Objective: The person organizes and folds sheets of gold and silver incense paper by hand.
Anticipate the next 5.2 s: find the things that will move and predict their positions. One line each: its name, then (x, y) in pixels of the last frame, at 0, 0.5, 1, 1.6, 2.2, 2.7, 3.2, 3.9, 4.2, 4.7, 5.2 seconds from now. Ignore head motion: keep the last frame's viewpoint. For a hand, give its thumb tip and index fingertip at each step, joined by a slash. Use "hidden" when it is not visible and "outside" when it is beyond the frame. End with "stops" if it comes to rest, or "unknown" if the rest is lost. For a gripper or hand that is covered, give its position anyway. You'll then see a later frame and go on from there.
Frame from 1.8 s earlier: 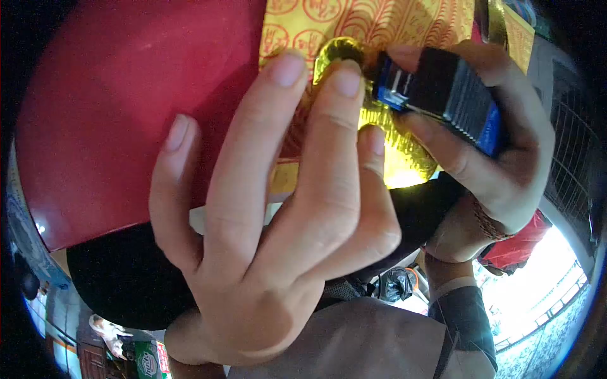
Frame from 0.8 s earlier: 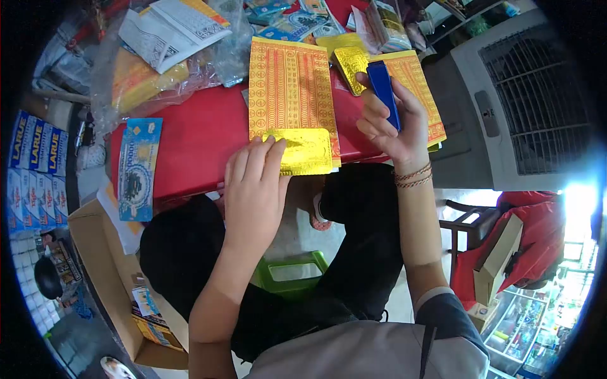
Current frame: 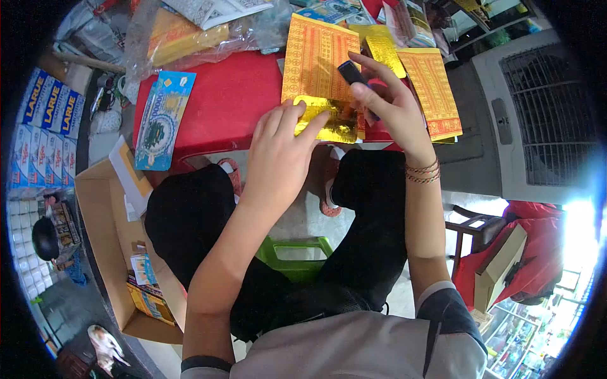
blue stapler: (358, 85) (333, 94) (328, 97) (337, 100) (341, 103) (338, 102) (374, 85) (384, 96) stops
joss paper bundle with gold foil and blue notes: (321, 76) (301, 79) (295, 79) (299, 85) (301, 84) (316, 74) (340, 68) (335, 75) (341, 84) (344, 96) (340, 96)
left hand: (309, 141)/(318, 113) (300, 145)/(317, 120) (298, 147)/(315, 121) (299, 144)/(315, 122) (303, 138)/(297, 114) (313, 134)/(303, 106) (317, 137)/(315, 107) (321, 144)/(322, 113) (318, 146)/(325, 122) (302, 147)/(318, 120) (299, 146)/(315, 124)
right hand: (356, 88)/(353, 69) (322, 109)/(313, 78) (319, 109)/(308, 91) (325, 112)/(315, 94) (328, 114)/(322, 95) (329, 111)/(324, 91) (364, 94)/(373, 67) (381, 103)/(390, 78) stops

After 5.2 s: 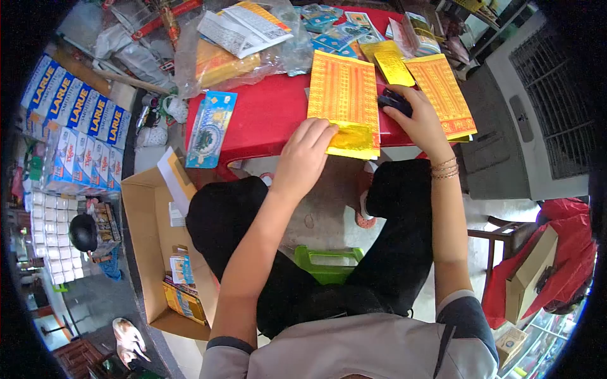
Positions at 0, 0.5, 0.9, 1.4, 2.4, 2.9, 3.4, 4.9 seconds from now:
blue stapler: (396, 102) (415, 112) stops
joss paper bundle with gold foil and blue notes: (343, 101) (292, 68) (328, 86) (327, 110) (426, 83) (435, 96) (444, 100) (444, 100)
yellow sheet with red print: (442, 95) (442, 95) (442, 95) (439, 99) (521, 141) (516, 121) (464, 54) (335, 99)
left hand: (322, 148)/(333, 128) (259, 113)/(244, 97) (325, 147)/(312, 109) (351, 112)/(339, 89) (448, 76)/(439, 66) (457, 139)/(457, 124) (407, 49)/(398, 36) (296, 87)/(275, 76)
right hand: (389, 109)/(392, 88) (404, 97)/(405, 96) (384, 96)/(377, 72) (462, 102)/(468, 103) (525, 144)/(524, 135) (522, 132)/(520, 126) (485, 75)/(486, 70) (372, 68)/(368, 73)

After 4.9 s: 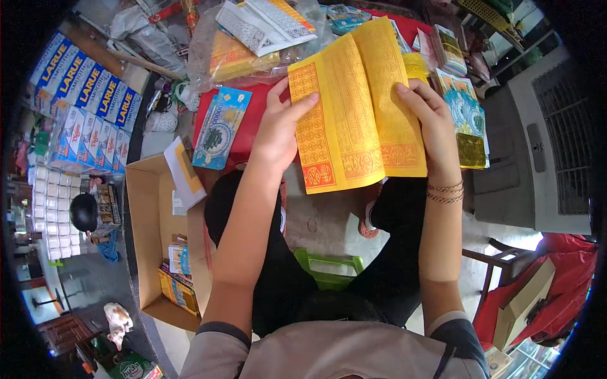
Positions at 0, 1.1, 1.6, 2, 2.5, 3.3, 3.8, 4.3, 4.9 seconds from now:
yellow sheet with red print: (356, 112) (311, 64) stops
white sheet with black print: (266, 25) (271, 23) (369, 94) (341, 116) (330, 73) stops
white joss paper stack with gold and orange patch: (184, 172) (184, 172) (184, 172) (184, 172) (184, 172) (89, 142) (411, 107) (392, 112) (359, 94)
left hand: (316, 96)/(294, 79) (267, 47)/(270, 37) (342, 131)/(355, 116) (301, 112)/(294, 91) (151, 119)/(147, 119) (102, 138)/(90, 150) (396, 180)/(410, 127) (361, 157)/(368, 106) (263, 85)/(279, 68)
right hand: (400, 86)/(396, 91) (390, 89)/(380, 87) (396, 83)/(380, 85) (366, 118)/(365, 104) (372, 115)/(374, 101) (369, 100)/(359, 91) (463, 84)/(404, 60) (446, 75)/(392, 66) (398, 99)/(389, 84)

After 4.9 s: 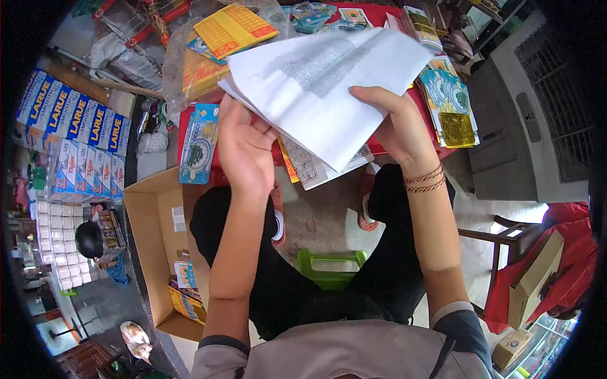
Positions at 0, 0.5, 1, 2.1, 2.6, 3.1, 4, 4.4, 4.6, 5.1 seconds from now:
white joss paper stack with gold and orange patch: (322, 90) (316, 132) (308, 151) (310, 154) (312, 160) (312, 160) (378, 134) (444, 131) (468, 150) (402, 157)
white joss paper stack with silver patch: (313, 74) (308, 142) hidden hidden hidden hidden (307, 130) (252, 134) (272, 137) (315, 156)
left hand: (221, 100)/(239, 79) (270, 104)/(231, 79) (307, 119)/(305, 103) (300, 116)/(304, 100) (302, 116)/(306, 98) (301, 115)/(302, 96) (263, 100)/(278, 84) (194, 101)/(208, 87) (224, 97)/(232, 86) (289, 132)/(263, 88)
right hand: (360, 88)/(351, 74) (360, 129)/(344, 101) (312, 131)/(318, 116) (325, 114)/(311, 120) (326, 117)/(313, 124) (326, 115)/(313, 122) (414, 95)/(386, 80) (455, 108)/(442, 90) (456, 114)/(444, 95) (456, 110)/(431, 83)

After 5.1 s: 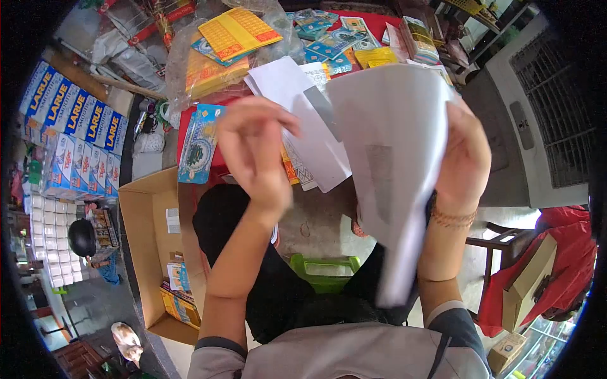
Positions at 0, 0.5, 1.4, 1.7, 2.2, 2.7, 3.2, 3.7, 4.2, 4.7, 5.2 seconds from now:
white joss paper stack with gold and orange patch: (398, 161) (331, 162) (329, 150) (306, 137) (342, 79) (327, 62) (325, 59) (336, 57) (322, 60) (350, 64) (324, 61)
left hand: (296, 132)/(272, 89) (309, 128)/(321, 108) (308, 122)/(308, 115) (261, 106)/(262, 98) (297, 101)/(268, 60) (307, 79)/(297, 63) (281, 61)/(283, 47) (270, 57)/(277, 51) outside outside (354, 15)/outside
right hand: (451, 115)/(428, 91) (388, 130)/(365, 114) (342, 123)/(368, 70) (312, 140)/(329, 96) (354, 94)/(379, 59) (332, 78)/(347, 57) (324, 86)/(339, 59) (331, 84)/(337, 64) (326, 87)/(330, 67) (329, 92)/(332, 72) (329, 91)/(331, 73)

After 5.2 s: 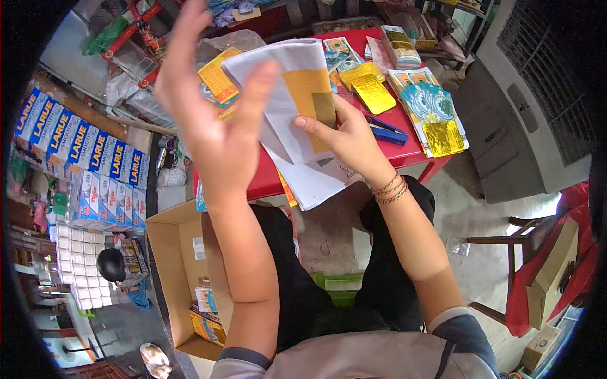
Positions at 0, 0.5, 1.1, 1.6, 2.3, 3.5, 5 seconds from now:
white joss paper stack with gold and orange patch: (292, 97) (284, 92) (275, 133) (297, 167) (304, 186) (317, 190) (322, 192)
left hand: (276, 66)/(216, 21) (278, 100)/(263, 85) (221, 115)/(214, 103) (270, 132)/(244, 112) (255, 145)/(251, 129) (280, 152)/(287, 138) (281, 153)/(287, 139)
right hand: (298, 123)/(303, 105) (287, 121)/(298, 97) (287, 150)/(287, 125) (307, 147)/(305, 103) (287, 172)/(286, 134) (297, 160)/(308, 150) (295, 158)/(300, 125)

